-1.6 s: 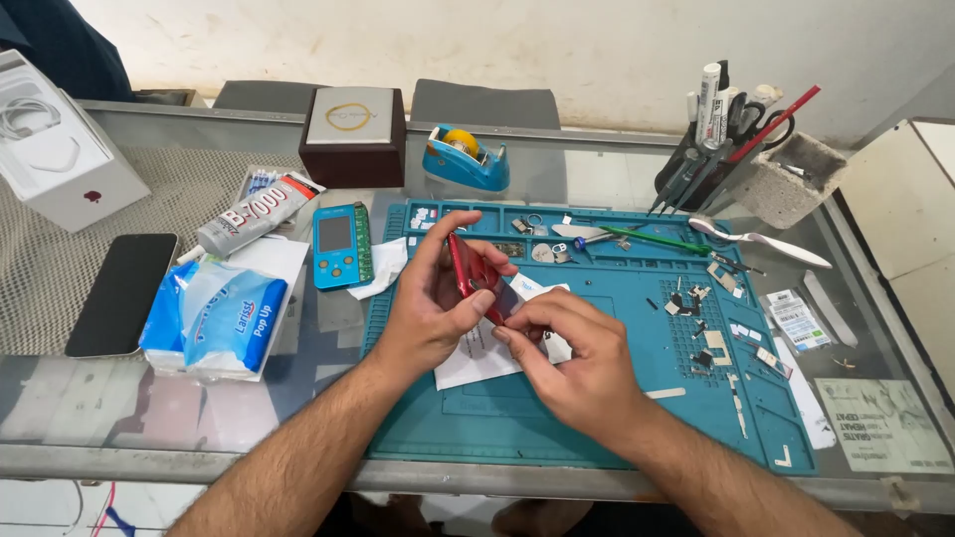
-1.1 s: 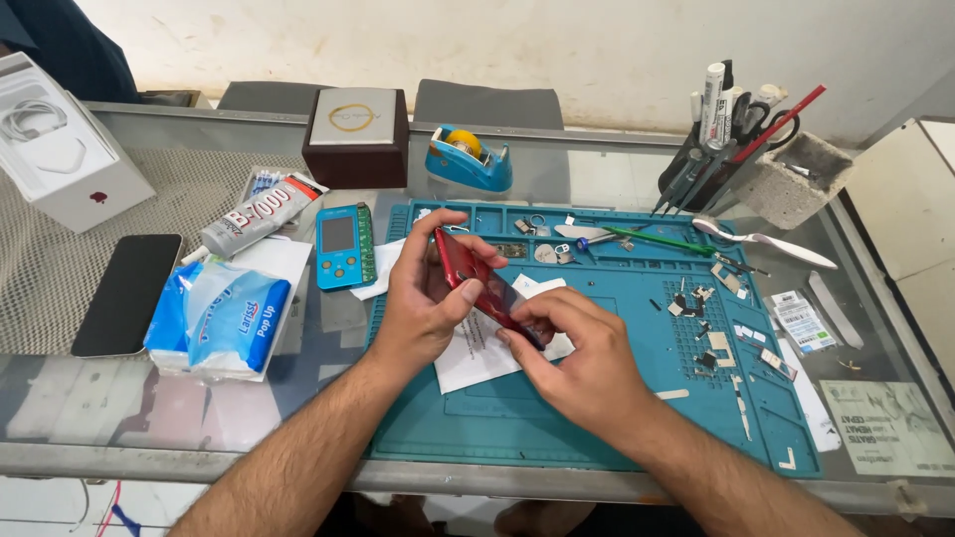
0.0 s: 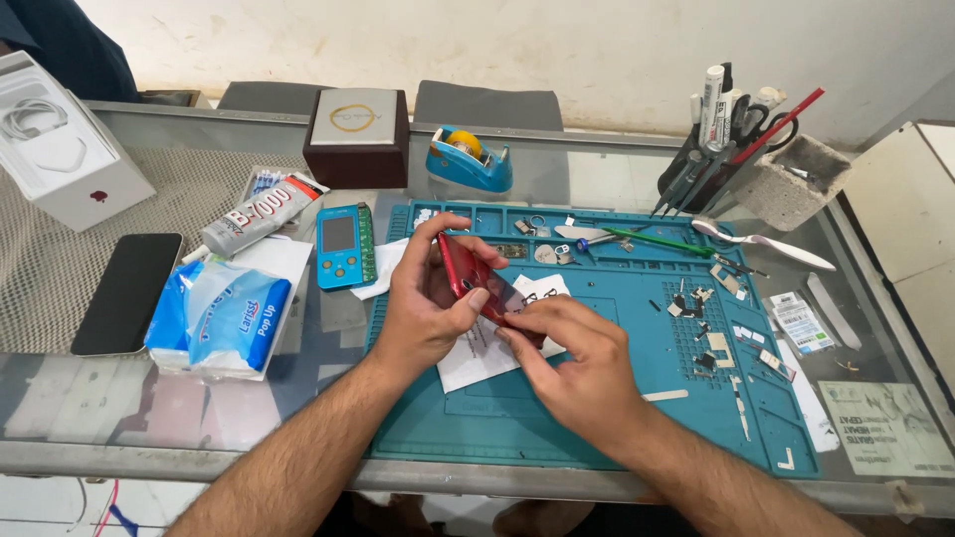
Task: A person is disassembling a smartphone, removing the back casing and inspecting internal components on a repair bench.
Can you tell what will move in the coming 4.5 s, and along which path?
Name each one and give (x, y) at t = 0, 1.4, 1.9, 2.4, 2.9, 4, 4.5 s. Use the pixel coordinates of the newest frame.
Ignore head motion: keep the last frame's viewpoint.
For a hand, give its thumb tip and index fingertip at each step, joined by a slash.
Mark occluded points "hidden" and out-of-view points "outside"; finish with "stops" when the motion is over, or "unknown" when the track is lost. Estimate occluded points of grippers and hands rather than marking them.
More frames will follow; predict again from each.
red smartphone: (477, 283) (489, 284) (490, 293) (504, 298) (504, 300) (486, 281) (485, 280)
small piece of clear tape: hidden (528, 317) (519, 302) (746, 327) (849, 380) hidden hidden
left hand: (490, 296)/(467, 224) (517, 317)/(491, 216) (489, 299)/(491, 224) (482, 293)/(490, 228) (481, 294)/(488, 232) (480, 279)/(479, 224) (485, 276)/(479, 227)
right hand: (508, 330)/(504, 319) (534, 324)/(547, 303) (543, 307)/(557, 284) (753, 326)/(742, 317) (846, 397)/(856, 388) (501, 317)/(494, 268) (504, 314)/(496, 269)

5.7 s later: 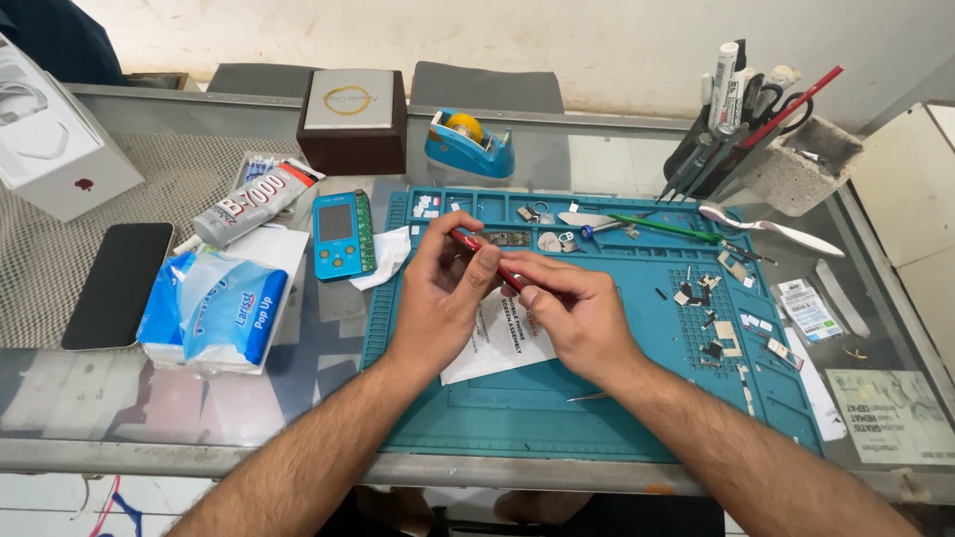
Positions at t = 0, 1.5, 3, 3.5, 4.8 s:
red smartphone: (494, 268) (496, 267) (520, 260) (539, 248) (544, 275)
left hand: (488, 249)/(477, 228) (503, 273)/(485, 214) (523, 246)/(497, 197) (548, 237)/(525, 188) (545, 272)/(530, 196)
right hand: (521, 289)/(500, 260) (517, 287)/(503, 258) (540, 277)/(521, 246) (559, 274)/(536, 241) (554, 285)/(528, 243)

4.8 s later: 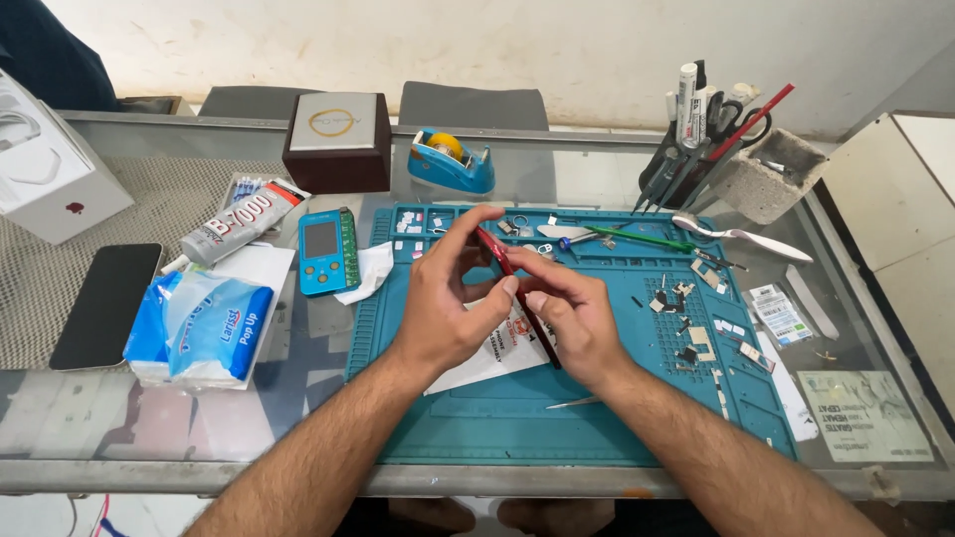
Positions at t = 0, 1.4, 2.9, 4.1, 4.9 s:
red smartphone: (516, 286) (513, 271) (511, 254) (481, 243) (548, 265)
left hand: (516, 284)/(500, 211) (563, 324)/(470, 197) (541, 295)/(499, 204) (465, 214)/(425, 178) (555, 339)/(508, 201)
right hand: (526, 296)/(502, 255) (539, 279)/(513, 247) (532, 292)/(528, 246) (512, 292)/(516, 257) (590, 230)/(591, 214)

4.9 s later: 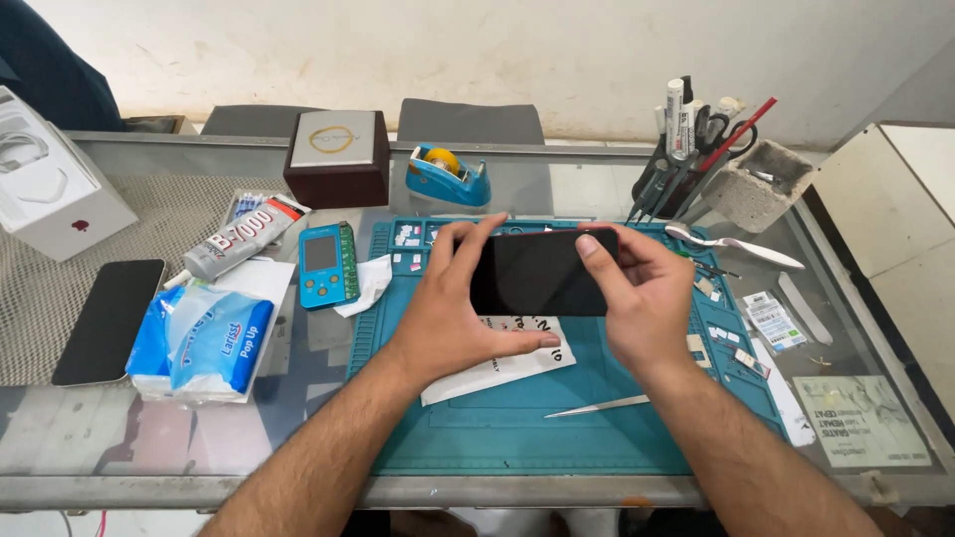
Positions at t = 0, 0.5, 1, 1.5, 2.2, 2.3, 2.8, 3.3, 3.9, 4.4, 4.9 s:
red smartphone: (543, 273) (545, 277) (544, 278) (545, 279) (494, 260) (469, 277) (459, 283) (459, 286) (463, 279) stops
left hand: (551, 346)/(504, 212) (543, 336)/(533, 293) (558, 331)/(538, 294) (550, 335)/(530, 296) (463, 255)/(442, 209) (458, 227)/(432, 209) (471, 239)/(428, 206) (479, 244)/(434, 215) (482, 257)/(445, 222) (471, 247)/(433, 219) (481, 252)/(438, 222)
right hand: (584, 239)/(585, 224) (531, 319)/(546, 210) (547, 320)/(533, 219) (547, 323)/(530, 221) (513, 293)/(514, 268) (500, 310)/(489, 284) (502, 344)/(481, 306) (496, 348)/(483, 307) (497, 343)/(486, 308) (497, 330)/(486, 297) (494, 315)/(475, 285)

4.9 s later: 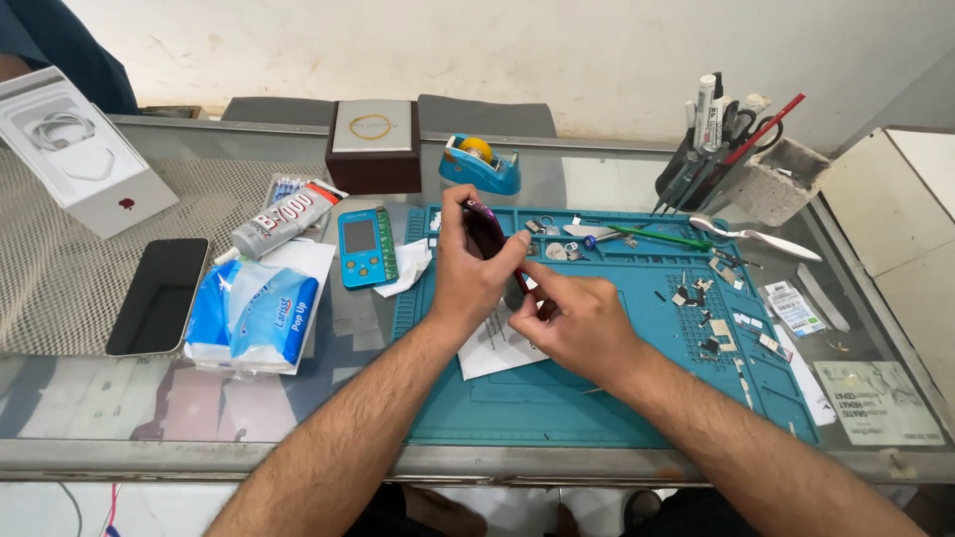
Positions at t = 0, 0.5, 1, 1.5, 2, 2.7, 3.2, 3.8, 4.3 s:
red smartphone: (500, 258) (506, 264) (525, 270) (533, 276) (538, 282) (556, 228) (510, 279) (507, 274) (506, 262)
left hand: (525, 233)/(485, 205) (491, 231)/(491, 207) (546, 292)/(531, 226) (568, 294)/(536, 232) (582, 304)/(546, 252) (496, 204)/(496, 214) (506, 224)/(508, 246) (520, 252)/(511, 237) (521, 252)/(511, 223)
right hand: (534, 295)/(518, 266) (534, 267)/(515, 212) (556, 266)/(524, 229) (565, 269)/(544, 249) (571, 270)/(561, 262) (587, 230)/(591, 208) (535, 320)/(528, 300) (545, 333)/(519, 303) (534, 337)/(518, 312)

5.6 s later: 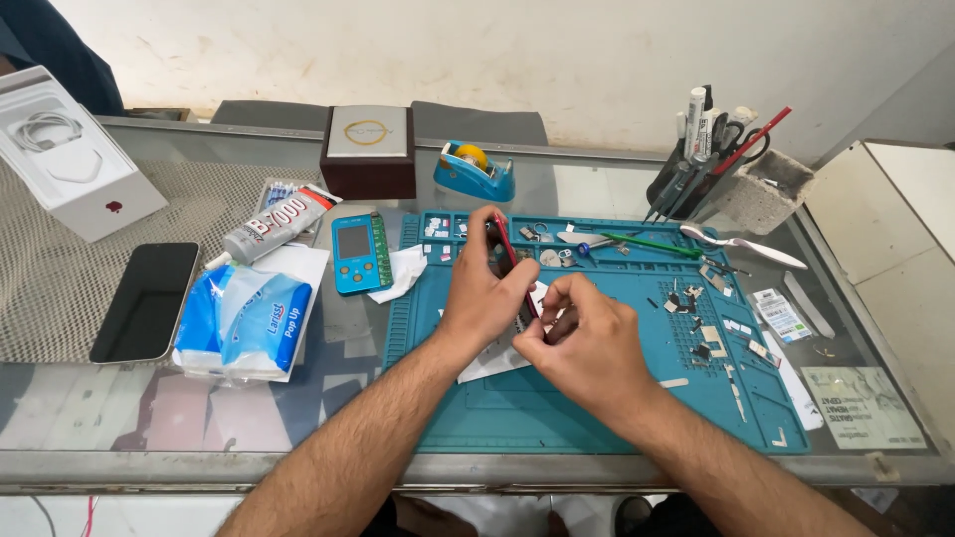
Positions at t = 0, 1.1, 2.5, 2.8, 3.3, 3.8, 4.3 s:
red smartphone: (513, 273) (544, 277) (551, 287) (552, 283) (553, 270) stops
left hand: (524, 271)/(509, 221) (544, 334)/(557, 194) (588, 337)/(558, 198) (587, 330)/(554, 196) (587, 321)/(546, 196) (588, 326)/(551, 203) (585, 323)/(546, 195)
right hand: (544, 324)/(550, 312) (564, 296)/(561, 253) (563, 235)/(552, 213) (567, 230)/(547, 208) (580, 251)/(562, 237) (586, 264)/(573, 231) (584, 245)/(562, 218)

